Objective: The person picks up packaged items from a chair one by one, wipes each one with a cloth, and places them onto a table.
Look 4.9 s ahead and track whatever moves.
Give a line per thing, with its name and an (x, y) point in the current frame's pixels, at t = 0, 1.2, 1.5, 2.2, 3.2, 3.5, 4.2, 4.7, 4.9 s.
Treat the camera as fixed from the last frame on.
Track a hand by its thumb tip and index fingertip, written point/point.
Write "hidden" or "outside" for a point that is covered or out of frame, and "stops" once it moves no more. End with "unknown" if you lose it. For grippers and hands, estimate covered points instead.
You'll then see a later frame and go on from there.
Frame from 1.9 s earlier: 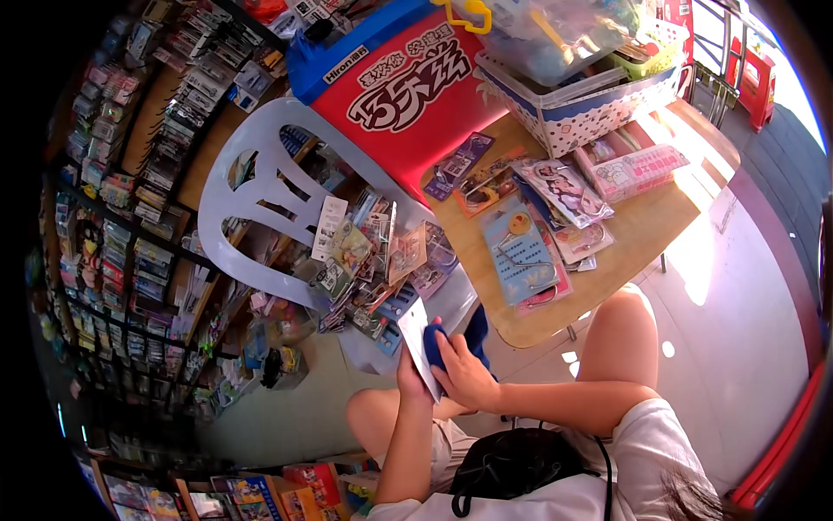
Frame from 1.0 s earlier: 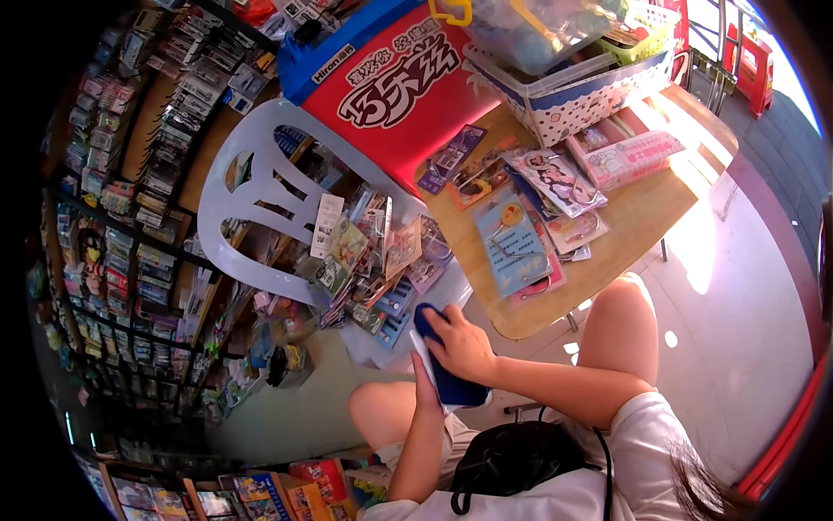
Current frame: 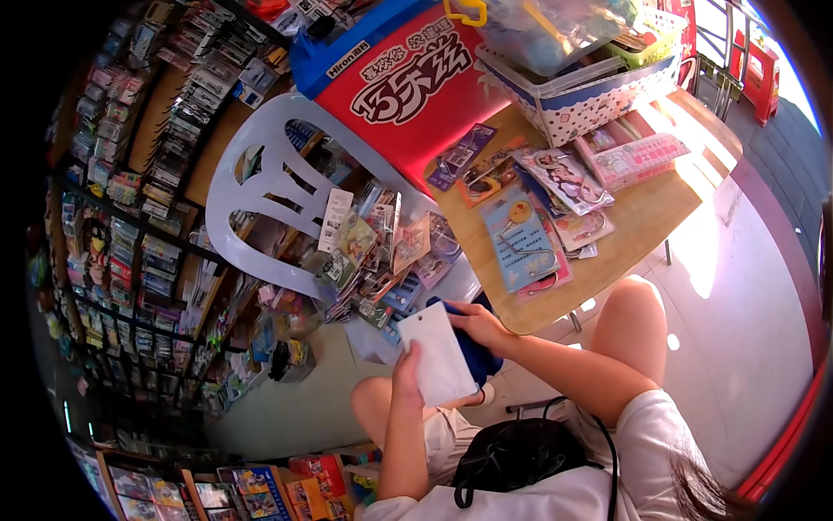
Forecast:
dark blue cloth: (474, 349) (459, 374) (432, 367) (477, 369) (471, 368) (471, 361) (438, 322) (465, 344) (455, 374)
basketball player card holder pack: (439, 354) (423, 334) (404, 335) (448, 269) (502, 212) stops
yellow anime card holder pack: (355, 237) (355, 237) (355, 237) (355, 237) (349, 228) (351, 224) (412, 312) (440, 340) (431, 347)
left hand: (414, 341)/(424, 333) (392, 335)/(426, 310) (365, 333)/(399, 299) (397, 244)/(435, 227) (365, 230)/(334, 242) (373, 222)/(337, 235) (394, 333)/(411, 307) (433, 345)/(450, 329) (405, 340)/(430, 312)
right hand: (443, 315)/(436, 306) (432, 384)/(423, 349) (437, 384)/(419, 358) (455, 356)/(453, 336) (452, 360)/(448, 340) (451, 356)/(444, 335) (434, 330)/(433, 295) (447, 311)/(451, 283) (432, 364)/(420, 336)

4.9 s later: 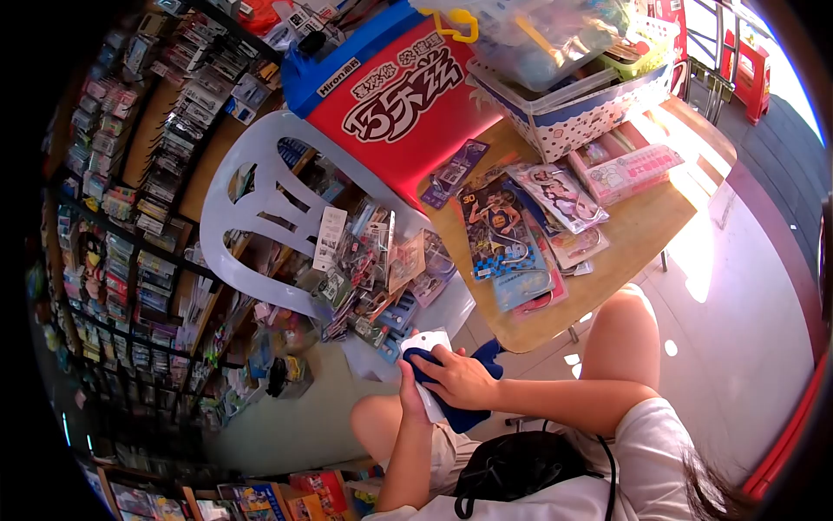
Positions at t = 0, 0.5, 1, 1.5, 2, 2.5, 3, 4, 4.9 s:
dark blue cloth: (453, 393) (456, 389) (475, 376) (467, 382) (465, 384) (459, 378) (465, 367) (465, 375) (481, 393)
yellow anime card holder pack: (428, 369) (436, 376) (425, 385) (440, 374) (442, 389) (435, 385) (440, 383) (375, 348) (428, 313)
left hand: (402, 361)/(426, 333) (406, 369)/(429, 349) (394, 379)/(413, 362) (424, 366)/(421, 352) (411, 370)/(442, 352) (415, 362)/(441, 347) (411, 360)/(433, 337) (337, 334)/(352, 305) (379, 290)/(424, 258)
right hand: (430, 384)/(416, 357) (428, 389)/(414, 360) (448, 345)/(448, 328) (436, 350)/(427, 344) (446, 354)/(446, 328) (441, 351)/(439, 325) (445, 337)/(448, 310) (460, 386)/(441, 364) (466, 395)/(447, 368)

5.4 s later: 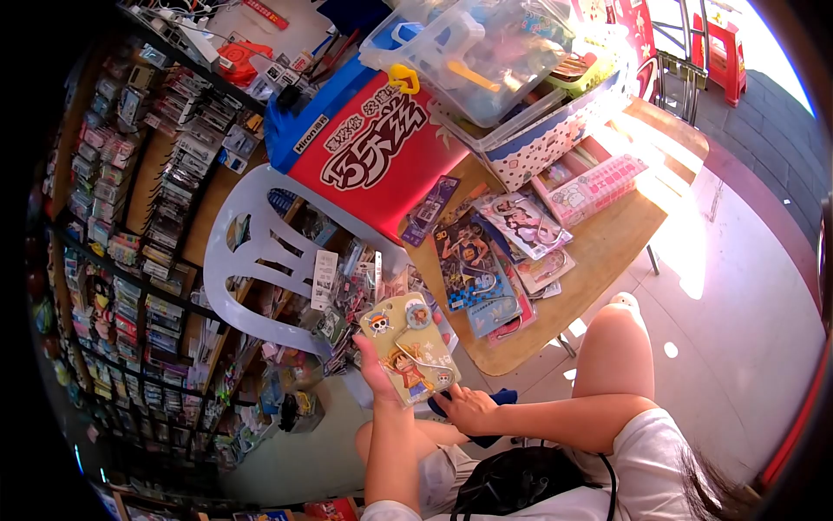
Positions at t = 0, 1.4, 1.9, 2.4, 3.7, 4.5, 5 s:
dark blue cloth: (471, 414) (472, 413) (472, 416) (468, 409) (463, 405) (471, 389) (459, 397)
yellow anime card holder pack: (409, 348) (473, 265) stops
black and red checkered card holder pack: (354, 290) (354, 290) (354, 290) (354, 284) (440, 400) (458, 401) (443, 395)
left hand: (352, 335)/(401, 299) (420, 236)/(413, 231) (331, 310)/(323, 314) (362, 293)/(344, 286) (444, 398)/(441, 374) (436, 390)/(453, 376) (440, 382)/(447, 368)
right hand: (458, 417)/(437, 393) (451, 419)/(438, 395) (457, 416)/(440, 398) (452, 410)/(437, 390) (445, 379)/(448, 351) (445, 360)/(445, 348) (437, 369)/(437, 345)

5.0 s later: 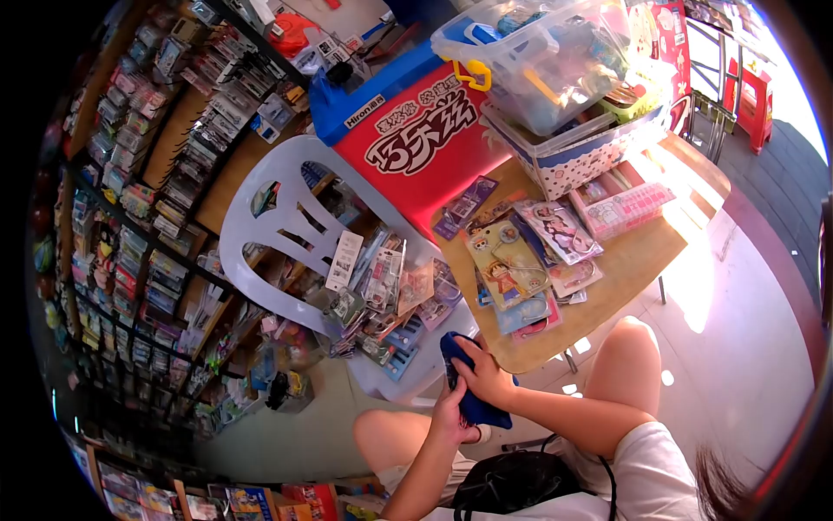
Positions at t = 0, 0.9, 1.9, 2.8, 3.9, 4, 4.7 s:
dark blue cloth: (474, 391) (452, 403) (465, 413) (457, 398) (484, 393) (480, 395) (457, 405)
black and red checkered card holder pack: (457, 388) (412, 342) (498, 267) stops
green card holder pack: (344, 306) (344, 306) (349, 305) (333, 298) (437, 412) (433, 409) (441, 365)
left hand: (458, 374)/(463, 362) (384, 345)/(398, 331) (367, 306)/(341, 298) (338, 312)/(329, 308) (425, 420)/(431, 393) (427, 416)/(428, 391) (415, 373)/(448, 360)
right hand: (457, 361)/(459, 337) (445, 419)/(433, 393) (448, 410)/(445, 388) (443, 385)/(442, 360) (457, 366)/(454, 366) (455, 368)/(449, 369) (441, 399)/(435, 376)

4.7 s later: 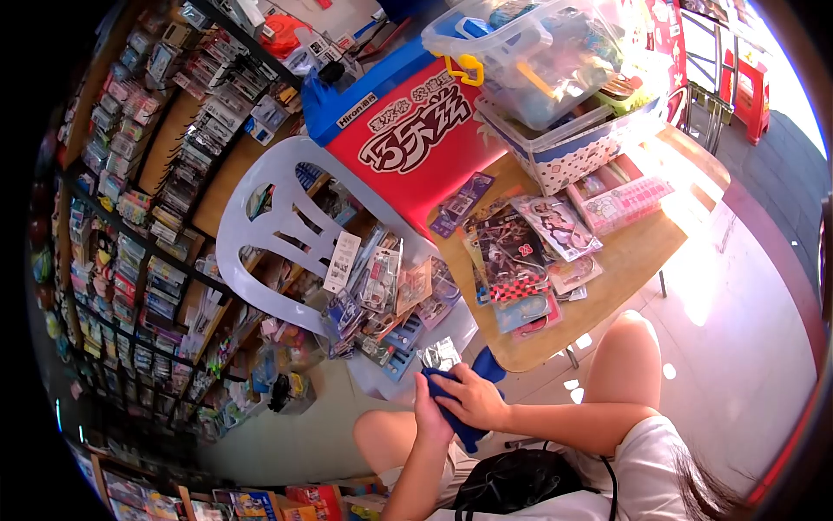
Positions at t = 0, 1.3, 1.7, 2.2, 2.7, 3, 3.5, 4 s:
dark blue cloth: (458, 405) (473, 408) (469, 404) (458, 394) (464, 407) (489, 382) (480, 393) (458, 409)
green card holder pack: (441, 365) (506, 243) stops
blue-purple card holder pack: (342, 314) (342, 307) (346, 303) (348, 325) (451, 362) (455, 398) (465, 393) (394, 350)
left hand: (415, 374)/(448, 360) (350, 305)/(326, 308) (359, 304)/(334, 303) (359, 344)/(341, 323) (427, 370)/(450, 359) (450, 405)/(451, 382) (457, 383)/(462, 369) (374, 346)/(391, 322)
right hand: (442, 400)/(435, 377) (451, 381)/(453, 368) (448, 378)/(450, 366) (443, 361)/(440, 353) (444, 397)/(440, 372) (468, 348)/(466, 346) (455, 362)/(454, 347) (449, 408)/(436, 389)

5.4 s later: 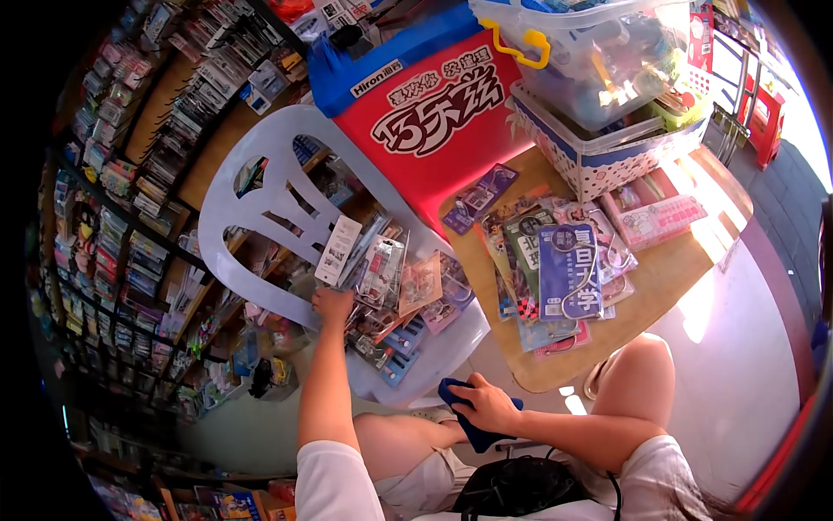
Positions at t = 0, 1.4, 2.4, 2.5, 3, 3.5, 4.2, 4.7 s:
dark blue cloth: (475, 419) (477, 426) (489, 408) (488, 412) (476, 442) (476, 431) (473, 420) (470, 414)
green card holder pack: (336, 297) (450, 390) (472, 407) (456, 393) (483, 298) (528, 247) stops
left hand: (349, 291)/(322, 292) (437, 381)/(451, 380) (471, 402)/(459, 379) (460, 395)/(458, 376) (465, 290)/(480, 270) (392, 277)/(377, 268) (353, 298)/(320, 300) (330, 327)/(317, 321)
right hand: (456, 407)/(450, 389) (455, 408)/(454, 380) (459, 380)/(457, 361) (458, 388)/(458, 363) (452, 422)/(452, 402) (456, 412)/(458, 396) (453, 403)/(456, 387) (453, 382)/(452, 376)

